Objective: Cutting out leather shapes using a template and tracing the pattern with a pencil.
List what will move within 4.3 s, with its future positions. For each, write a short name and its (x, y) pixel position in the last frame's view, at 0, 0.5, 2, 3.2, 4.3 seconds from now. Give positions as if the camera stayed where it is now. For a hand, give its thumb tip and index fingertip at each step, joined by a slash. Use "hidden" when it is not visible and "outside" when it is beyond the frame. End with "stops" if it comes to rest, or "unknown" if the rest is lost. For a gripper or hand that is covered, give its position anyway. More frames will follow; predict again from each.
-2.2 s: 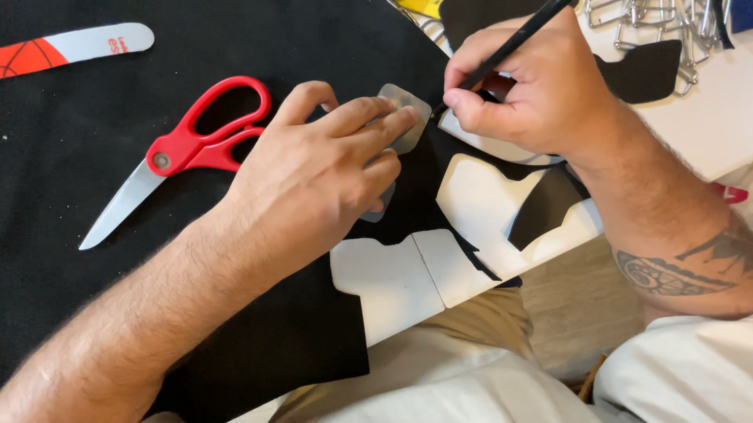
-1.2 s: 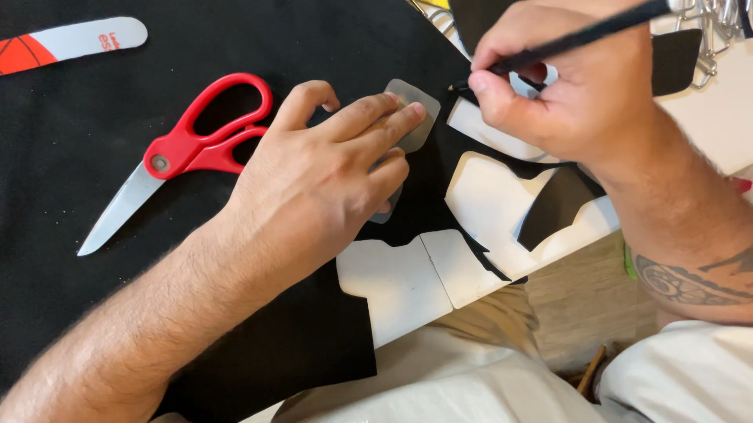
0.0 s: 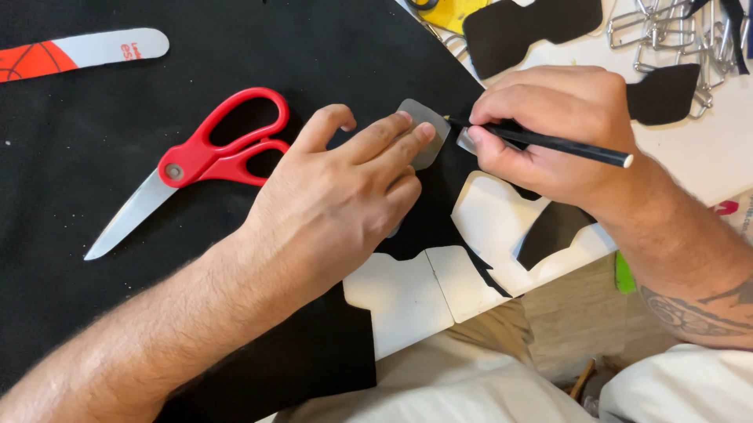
black pen: (539, 140) (507, 117) (493, 74) (485, 95) (475, 96)
translucent bow-shaped template: (412, 159) (414, 153) (399, 144) (395, 163) (379, 169)
left hand: (404, 201)/(395, 187) (396, 204)/(395, 183) (400, 202)/(406, 169) (385, 222)/(398, 178) (386, 225)/(390, 184)
right hand: (473, 129)/(483, 123) (449, 107)/(452, 99) (429, 97)/(427, 85) (415, 122)/(416, 106) (407, 123)/(409, 110)

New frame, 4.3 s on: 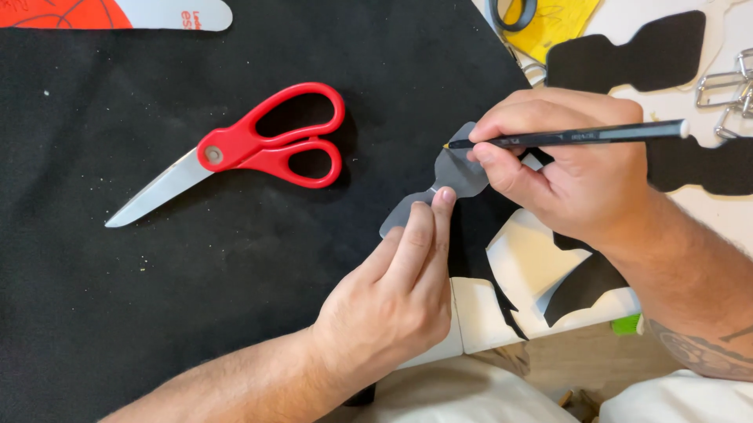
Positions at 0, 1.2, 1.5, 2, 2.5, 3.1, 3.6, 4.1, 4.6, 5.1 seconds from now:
black pen: (565, 137) (560, 150) (570, 138) (562, 161) (562, 162) (560, 167) (564, 166) (551, 180) (542, 191) (573, 174)
right hand: (476, 147)/(484, 135) (463, 159)/(476, 149) (472, 146)/(482, 134) (466, 166)/(473, 158) (467, 168)/(474, 160) (464, 171)/(474, 165) (466, 173)/(476, 165) (457, 184)/(469, 173) (452, 194)/(462, 184) (467, 182)/(480, 174)

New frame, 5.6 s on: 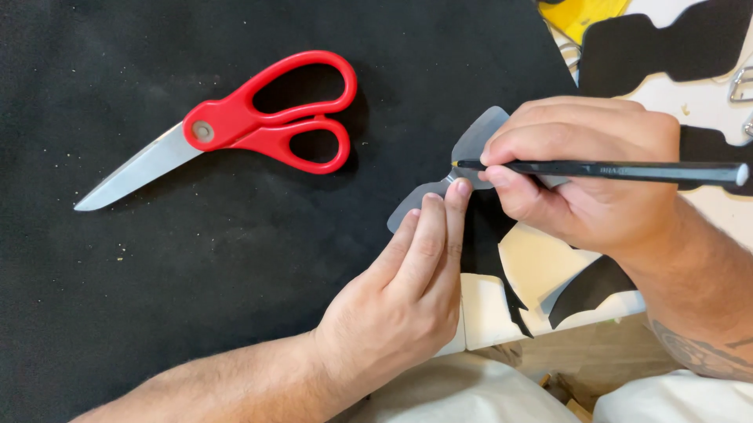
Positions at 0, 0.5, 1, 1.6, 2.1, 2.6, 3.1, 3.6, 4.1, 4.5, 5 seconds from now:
black pen: (598, 169) (568, 194) (555, 211) (518, 178) (522, 171) (713, 182) (553, 284) (462, 276) (451, 285) (453, 290) (449, 283)
translucent bow-shaped template: (451, 177) (449, 177) (446, 178) (434, 175) (428, 179) (429, 173) (418, 203) (406, 210) stops
left hand: (435, 250)/(457, 200) (441, 257)/(456, 201) (439, 260)/(453, 204) (445, 260)/(459, 209) (443, 264)/(460, 209) (409, 230)/(400, 221) (391, 198)/(393, 201) (379, 188)/(383, 192) (389, 178)/(375, 194) (390, 181)/(376, 196) (386, 175)/(377, 188)
right hand: (487, 168)/(498, 160) (464, 191)/(476, 182) (456, 197)/(464, 187) (433, 200)/(435, 183) (446, 192)/(447, 176) outside/(730, 180) (476, 277)/(468, 258) (398, 251)/(400, 240) (385, 263)/(387, 255) (388, 268)/(391, 261) (384, 259)/(388, 253)

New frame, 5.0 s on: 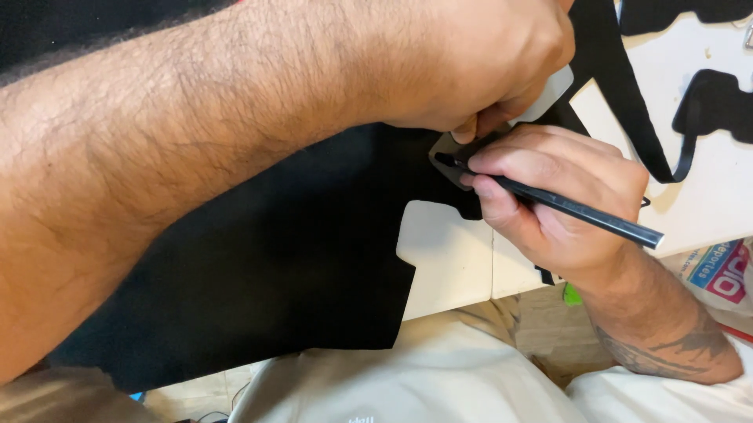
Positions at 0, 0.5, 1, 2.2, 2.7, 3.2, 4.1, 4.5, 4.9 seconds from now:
black pen: (546, 199) (552, 206) (568, 200) outside (706, 181) outside (635, 193) (620, 190) (625, 191)
translucent bow-shaped template: (499, 129) (503, 133) (529, 126) (571, 78) (234, 6) outside stops
left hand: (472, 93)/(460, 105) (481, 96)/(464, 109) (510, 95)/(495, 93) (511, 124)/(589, 65) outside outside (435, 240)/(427, 238) (433, 241)/(425, 238) (429, 242)/(424, 239)
right hand: (471, 172)/(479, 163) (476, 180)/(483, 172) (488, 179)/(498, 169) outside (686, 195)/(742, 167) outside (573, 158)/(593, 151) (554, 164)/(575, 151) (558, 164)/(583, 146)

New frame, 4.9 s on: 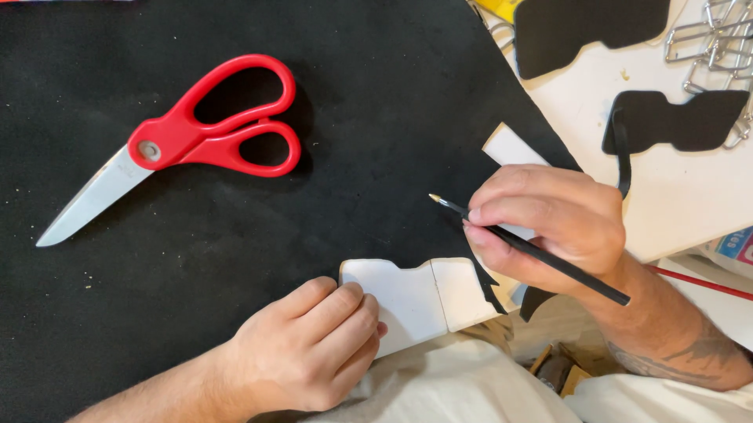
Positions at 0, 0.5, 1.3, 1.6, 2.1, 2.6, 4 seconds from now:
black pen: (529, 249) (517, 173) (607, 151) (617, 233) (529, 242) (524, 240) (602, 113)
red-handled scissors: (167, 141) (167, 141) (167, 141) (167, 141) (167, 141) (167, 141) (180, 124)
left hand: (375, 326)/(369, 324) (375, 312)/(373, 307) (371, 313)/(369, 306) (372, 313)/(371, 300) (378, 310)/(373, 301) (377, 311)/(371, 301) (278, 197)/(267, 208)
right hand: (468, 230)/(479, 216) (433, 182)/(436, 173) (529, 162)/(536, 140) (525, 208)/(543, 189) (462, 227)/(472, 216) (462, 220)/(471, 210) (583, 165)/(624, 137)

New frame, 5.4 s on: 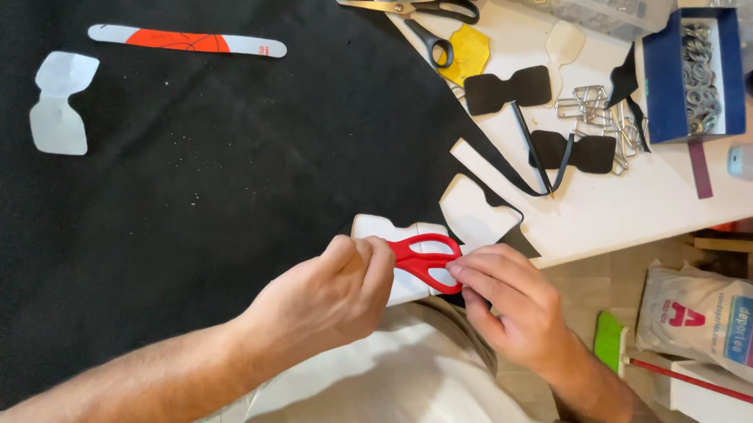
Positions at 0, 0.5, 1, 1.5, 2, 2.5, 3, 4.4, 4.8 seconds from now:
red-handled scissors: (394, 255) (428, 315) (449, 316) (463, 317) (458, 315) (453, 286) (441, 256) (438, 244) (431, 242)
large black leather sheet: (212, 170) (212, 170) (212, 170) (229, 161) (232, 161) (253, 165) (267, 162) (271, 171) (270, 171)
left hand: (358, 256)/(358, 244) (386, 311)/(398, 296) (374, 229)/(352, 211) (374, 201)/(367, 202) (362, 214)/(346, 204) (385, 203)/(384, 198) (392, 206)/(387, 218) (383, 212)/(374, 232) (385, 209)/(376, 231)
right hand: (465, 288)/(452, 267) (439, 347)/(408, 297) (436, 360)/(432, 321) (459, 346)/(454, 335) (461, 342)/(451, 333) (455, 307)/(444, 305) (433, 282)/(439, 274) (448, 266)/(468, 258) (442, 270)/(439, 253)

